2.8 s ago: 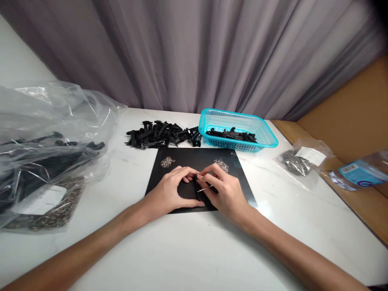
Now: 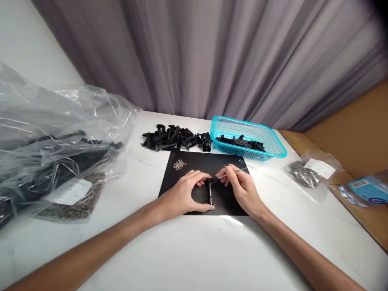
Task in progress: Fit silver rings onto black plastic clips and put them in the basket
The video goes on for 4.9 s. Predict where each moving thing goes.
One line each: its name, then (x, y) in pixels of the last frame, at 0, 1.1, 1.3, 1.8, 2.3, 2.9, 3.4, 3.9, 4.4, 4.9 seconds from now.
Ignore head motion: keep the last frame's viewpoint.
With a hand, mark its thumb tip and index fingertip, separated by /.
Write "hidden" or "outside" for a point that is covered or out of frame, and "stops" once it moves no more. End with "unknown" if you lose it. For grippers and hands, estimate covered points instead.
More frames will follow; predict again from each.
black plastic clip: (210, 192) (172, 148) (176, 152) (177, 149) (178, 150) (179, 152) (184, 156) (189, 159) (200, 176) (202, 178)
thin metal pin tool: (233, 173) (196, 173) (194, 180) (195, 177) (196, 183) (195, 179) (207, 183) (212, 182) (222, 185) (221, 189)
tiny silver ring: hidden hidden hidden hidden hidden hidden (199, 172) (204, 177) (206, 182) (203, 187)
left hand: (214, 209)/(214, 181) (184, 153)/(172, 139) (186, 155)/(177, 146) (183, 152)/(177, 149) (185, 154)/(178, 149) (187, 155)/(179, 149) (192, 162)/(184, 150) (195, 168)/(187, 153) (203, 187)/(203, 165) (201, 187)/(204, 167)
right hand: (226, 169)/(218, 179) (194, 169)/(190, 170) (192, 176)/(186, 174) (194, 173)/(188, 168) (191, 182)/(185, 172) (193, 177)/(187, 166) (205, 179)/(198, 174) (208, 176)/(205, 178) (209, 182)/(206, 183) (206, 188)/(204, 188)

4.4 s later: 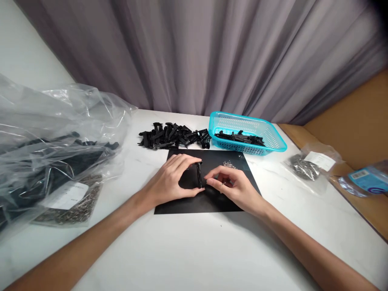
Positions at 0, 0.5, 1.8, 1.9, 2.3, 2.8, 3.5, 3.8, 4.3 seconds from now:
black plastic clip: (199, 175) (201, 176) (202, 177) (201, 177) (201, 177) (202, 179) (203, 180) stops
tiny silver ring: (206, 179) (203, 185) (204, 191) (203, 191) (204, 189) (204, 191) hidden hidden hidden
left hand: (202, 185)/(202, 163) (201, 185)/(203, 164) (201, 186)/(205, 166) (201, 186)/(205, 166) (202, 187)/(205, 165) (202, 189)/(206, 168) (203, 190)/(207, 169) (202, 191)/(208, 171) (203, 192)/(209, 173)
right hand: (209, 180)/(206, 181) (206, 186)/(204, 186) (205, 192)/(205, 192) (205, 191)/(205, 193) (206, 187)/(205, 190) (206, 190)/(205, 193) (205, 193)/(204, 195) (205, 196)/(205, 196) (205, 197)/(208, 194)

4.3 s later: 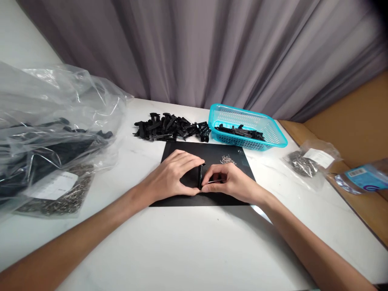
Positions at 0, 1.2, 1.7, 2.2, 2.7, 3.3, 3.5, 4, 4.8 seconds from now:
right hand: (201, 191)/(204, 188) (204, 193)/(205, 191) (203, 192)/(203, 191) (202, 191)/(205, 190) (214, 175)/(209, 186) (211, 184)/(204, 191) (210, 185)/(204, 191) (210, 185)/(203, 192) (239, 138)/(231, 146)

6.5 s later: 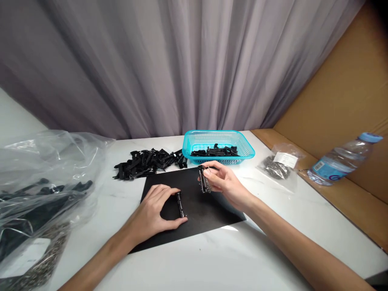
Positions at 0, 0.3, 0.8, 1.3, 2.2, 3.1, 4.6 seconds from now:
black plastic clip: (180, 205) (180, 205) (181, 201) (195, 150) hidden hidden hidden
black plastic clip with rings: (203, 179) (218, 154) stops
black plastic clip: hidden hidden hidden hidden hidden (172, 168) (179, 197)
left hand: (183, 216)/(181, 194) (183, 216)/(181, 194) (182, 212)/(181, 189) (207, 153)/(197, 144) (184, 170)/(181, 162) (173, 174)/(171, 176) (174, 211)/(182, 206)
right hand: (205, 172)/(203, 169) (214, 157)/(222, 158) (233, 147)/(234, 149) (221, 157)/(219, 160) (208, 173)/(212, 181) (215, 165)/(213, 160) (224, 160)/(226, 157)

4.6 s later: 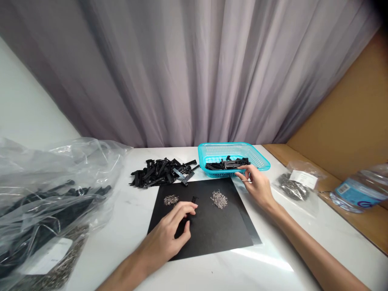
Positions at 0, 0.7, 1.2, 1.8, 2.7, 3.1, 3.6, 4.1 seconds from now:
thin metal pin tool: hidden hidden hidden (237, 189) (240, 191) (237, 194) (229, 209) (218, 229)
tiny silver ring: hidden hidden hidden hidden hidden (219, 190) (200, 225) (198, 223)
left hand: (187, 221)/(195, 217) (188, 218)/(191, 196) (189, 212)/(191, 207) (179, 199)/(186, 201) (195, 225)/(189, 193) (197, 228)/(191, 194) (198, 229)/(194, 198) (199, 228)/(194, 197)
right hand: (238, 172)/(239, 169) (232, 194)/(216, 189) (229, 196)/(215, 189) (227, 190)/(225, 192) (231, 189)/(225, 190) (223, 191)/(221, 194) (203, 225)/(201, 227) (206, 222)/(200, 227)

